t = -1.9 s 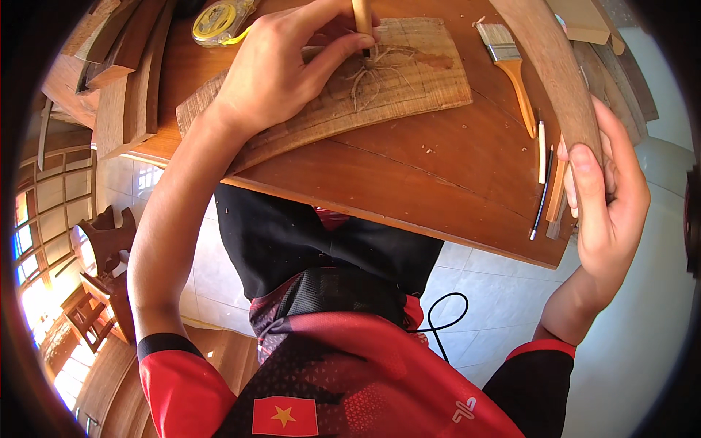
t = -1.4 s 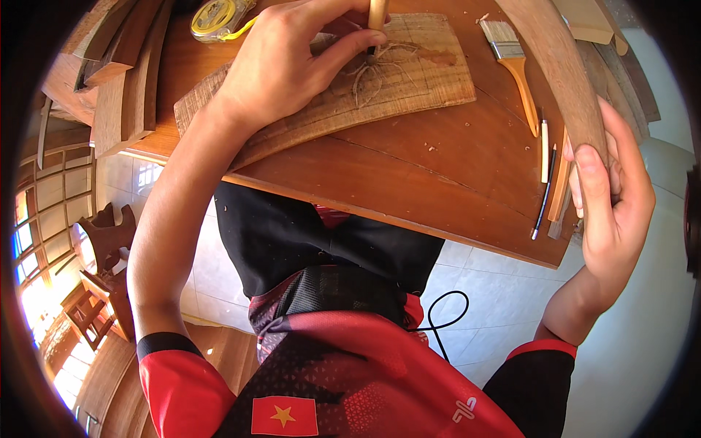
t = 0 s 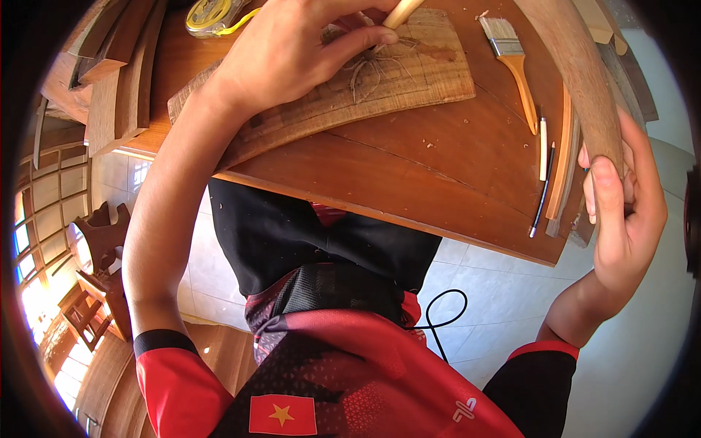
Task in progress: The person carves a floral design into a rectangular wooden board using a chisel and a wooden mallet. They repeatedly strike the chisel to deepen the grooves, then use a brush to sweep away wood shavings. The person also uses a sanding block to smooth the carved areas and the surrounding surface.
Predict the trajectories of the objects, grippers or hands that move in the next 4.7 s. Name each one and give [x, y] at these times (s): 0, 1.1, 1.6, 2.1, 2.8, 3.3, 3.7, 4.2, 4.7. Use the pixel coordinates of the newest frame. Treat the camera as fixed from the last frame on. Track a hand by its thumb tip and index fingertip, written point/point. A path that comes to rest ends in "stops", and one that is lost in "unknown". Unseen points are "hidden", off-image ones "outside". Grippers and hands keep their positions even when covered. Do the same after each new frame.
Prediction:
chisel with pale wooden handle: [401, 14] [410, 19] [442, 27] [458, 48] [390, 1] [379, 11] [402, 20] outside [180, 20]
long wooden stick mallet: [577, 60] [579, 70] [563, 72] [565, 92] [582, 99] [540, 97] [535, 99] [519, 74] [491, 82]
left hand: [383, 36]/[388, 10] [383, 41]/[395, 31] [406, 35]/[415, 32] [406, 45]/[424, 53] [375, 15]/[376, 17] [364, 26]/[385, 20] [378, 46]/[395, 42] [333, 5]/[342, 4] [193, 35]/[214, 32]
right hand: [606, 157]/[611, 102] [605, 168]/[608, 115] [586, 176]/[586, 130] [566, 187]/[558, 152] [570, 187]/[555, 154] [538, 184]/[529, 151] [535, 190]/[528, 154] [525, 188]/[523, 157] [496, 145]/[511, 136]

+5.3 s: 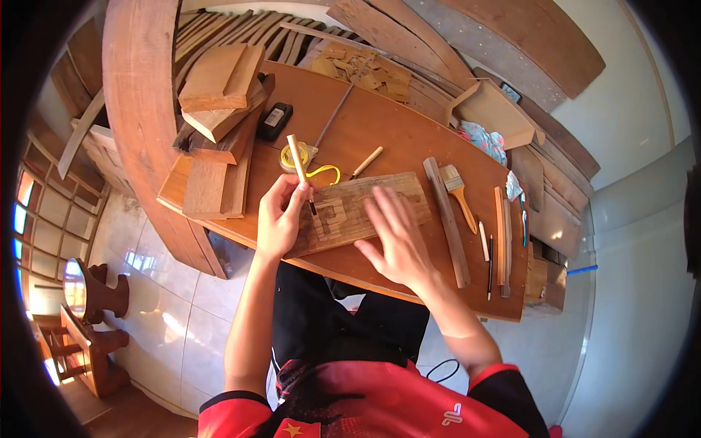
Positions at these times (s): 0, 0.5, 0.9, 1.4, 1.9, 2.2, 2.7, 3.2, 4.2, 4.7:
chisel with pale wooden handle: [301, 174] [316, 183] [299, 174] [295, 178] [301, 182] [301, 171] [310, 177] stops
paintbrush with orange handle: [459, 194] [459, 194] [459, 194] [447, 194] [457, 189] [425, 177] [406, 177] [453, 157] [447, 119] [450, 115]
left hand: [304, 185]/[309, 188] [318, 196]/[320, 197] [305, 187]/[307, 194] [297, 188]/[298, 196] [304, 190]/[306, 198] [306, 181]/[309, 190] [315, 184]/[313, 190] stops
right hand: [365, 240]/[376, 199] [382, 239]/[397, 201] [461, 227]/[466, 215] [455, 207]/[457, 191] [457, 209]/[453, 198] [424, 171]/[418, 174] [420, 165]/[413, 168] [434, 156]/[431, 158] [451, 129]/[443, 123] [452, 112]/[447, 118]

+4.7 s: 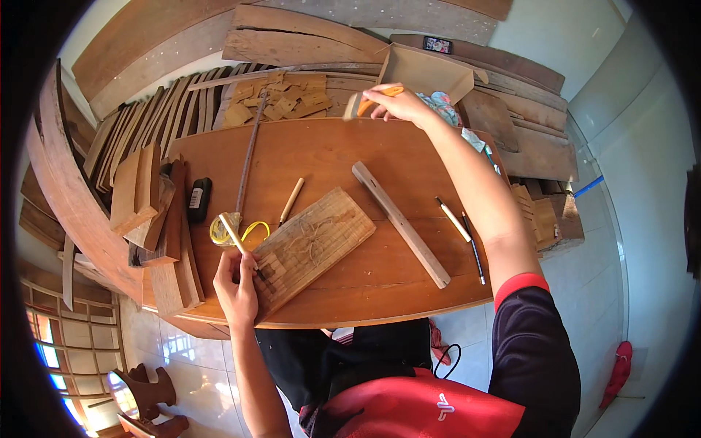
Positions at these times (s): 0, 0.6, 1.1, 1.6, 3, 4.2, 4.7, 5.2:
chisel with pale wooden handle: [240, 244] [245, 242] [250, 247] [246, 246] [243, 243] [222, 242] [209, 248] [205, 251]
paintbrush with orange handle: [369, 101] [337, 94] [322, 92] [416, 106] [342, 200] [308, 242] [295, 253] [270, 249]
left hand: [246, 252]/[251, 256] [251, 251]/[254, 256] [256, 253]/[257, 258] [251, 254]/[254, 258] [250, 251]/[252, 253] [224, 247]/[237, 249] [206, 252]/[220, 249] [203, 255]/[217, 250]
right hand: [364, 99]/[365, 106] [333, 88]/[336, 98] [315, 87]/[317, 90] [412, 99]/[412, 105] [347, 200]/[339, 204] [318, 223]/[310, 224] [301, 236]/[296, 235] [277, 240]/[274, 242]

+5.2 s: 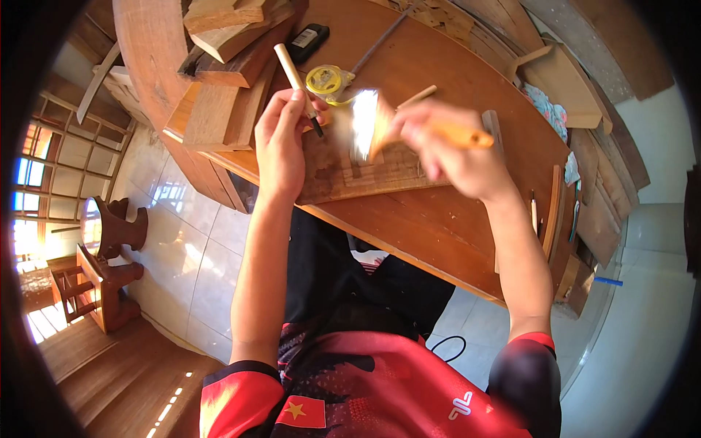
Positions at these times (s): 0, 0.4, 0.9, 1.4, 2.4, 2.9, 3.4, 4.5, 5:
chisel with pale wooden handle: [298, 89] [293, 87] [328, 92] [341, 93] [364, 115] [431, 149] [397, 106] [429, 133] [430, 131]
paintbrush with orange handle: [396, 127] [418, 80] [535, 156] [541, 195] [537, 183] [540, 173] stops
left hand: [294, 91]/[313, 97] [290, 90]/[308, 93] [326, 99]/[340, 107] [333, 94]/[353, 100] [362, 124]/[362, 128] [429, 159]/[429, 159] [390, 123]/[381, 114] [414, 141]/[414, 132] [413, 135]/[416, 133]
right hand: [408, 124]/[397, 124] [406, 100]/[399, 97] [538, 170]/[534, 160] [538, 206]/[539, 193] [542, 185]/[537, 163] [409, 247]/[421, 179] [447, 167]/[453, 138] [459, 123]/[453, 122] [460, 123]/[457, 118]

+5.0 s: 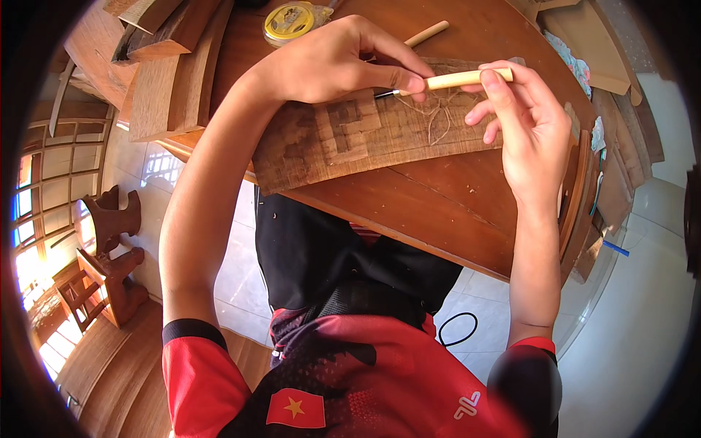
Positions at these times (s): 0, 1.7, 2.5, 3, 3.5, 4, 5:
chisel with pale wooden handle: [445, 82] [436, 83] [444, 73] [441, 75] [437, 78] [435, 81] [429, 81]
long wooden stick mallet: [518, 64] [517, 186] [530, 180] [533, 176] stops
left hand: [420, 86]/[424, 83] [418, 86]/[419, 77] [424, 79]/[426, 72] [422, 81]/[423, 76] [420, 83]/[420, 76] [417, 86]/[416, 75] [407, 89]/[407, 76]
right hand: [489, 75]/[482, 67] [523, 234]/[508, 210] [531, 234]/[517, 206] [540, 223]/[526, 194] [537, 214]/[521, 189] [531, 217]/[513, 192] [528, 219]/[510, 193]

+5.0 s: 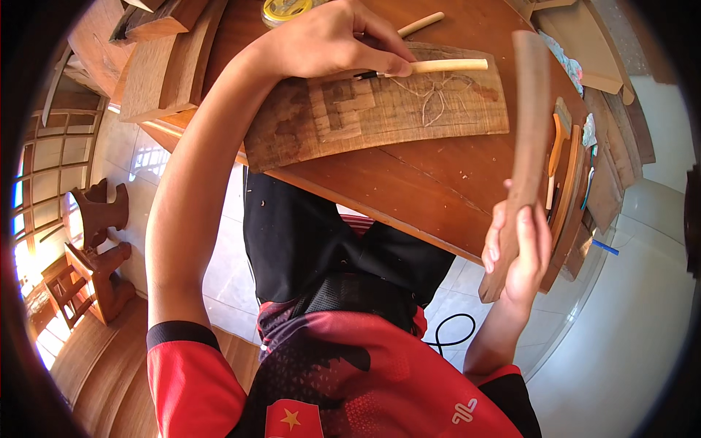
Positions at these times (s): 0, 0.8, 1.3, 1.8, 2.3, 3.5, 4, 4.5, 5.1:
chisel with pale wooden handle: [423, 67] [421, 65] [328, 10] [360, 80] [357, 88] outside [347, 38] [356, 12] [347, 19]
long wooden stick mallet: [529, 164] [512, 172] [502, 171] [486, 169] [487, 167] [490, 165] [495, 166] stops
left hand: [401, 73]/[401, 62] [399, 71]/[400, 65] [317, 32]/[331, 35] [342, 84]/[346, 68] [333, 84]/[331, 73] [333, 13]/outside [339, 26]/[337, 20] [368, 14]/[376, 4] [352, 15]/outside
right hand: [522, 206]/[503, 181] [511, 211]/[489, 188] [502, 212]/[482, 190] [487, 211]/[474, 192] [486, 196]/[473, 180] [487, 197]/[478, 182] [493, 199]/[481, 186] stops

